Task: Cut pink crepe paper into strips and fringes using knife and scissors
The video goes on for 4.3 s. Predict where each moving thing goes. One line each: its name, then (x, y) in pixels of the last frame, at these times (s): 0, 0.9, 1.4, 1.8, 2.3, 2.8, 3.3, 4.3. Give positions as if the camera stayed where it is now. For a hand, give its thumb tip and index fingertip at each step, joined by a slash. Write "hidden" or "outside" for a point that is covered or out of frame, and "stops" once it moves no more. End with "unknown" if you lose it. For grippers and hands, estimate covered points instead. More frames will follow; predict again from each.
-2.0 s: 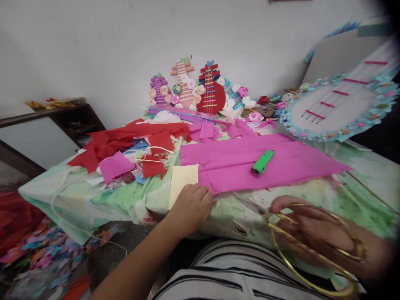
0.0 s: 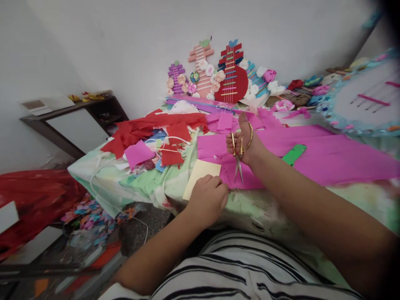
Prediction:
gold-handled scissors: (239, 154) (230, 163) (261, 147) (256, 165) (255, 169) (248, 172) (247, 172) (242, 147)
pale yellow card: (201, 178) (201, 176) (208, 176) (196, 181) (174, 172) (174, 172) (174, 172) hidden
left hand: (226, 191)/(225, 193) (227, 193)/(225, 196) (217, 195)/(217, 176) (191, 200)/(193, 182) (206, 187)/(197, 171) (217, 191)/(216, 193) (223, 192)/(217, 193) (216, 134)/(216, 136)
right hand: (245, 111)/(236, 136) (216, 134)/(223, 147) (246, 100)/(247, 125) (241, 161)/(259, 161) (247, 163)/(260, 162) (239, 171)/(250, 169) (236, 172)/(248, 171) (237, 145)/(245, 143)

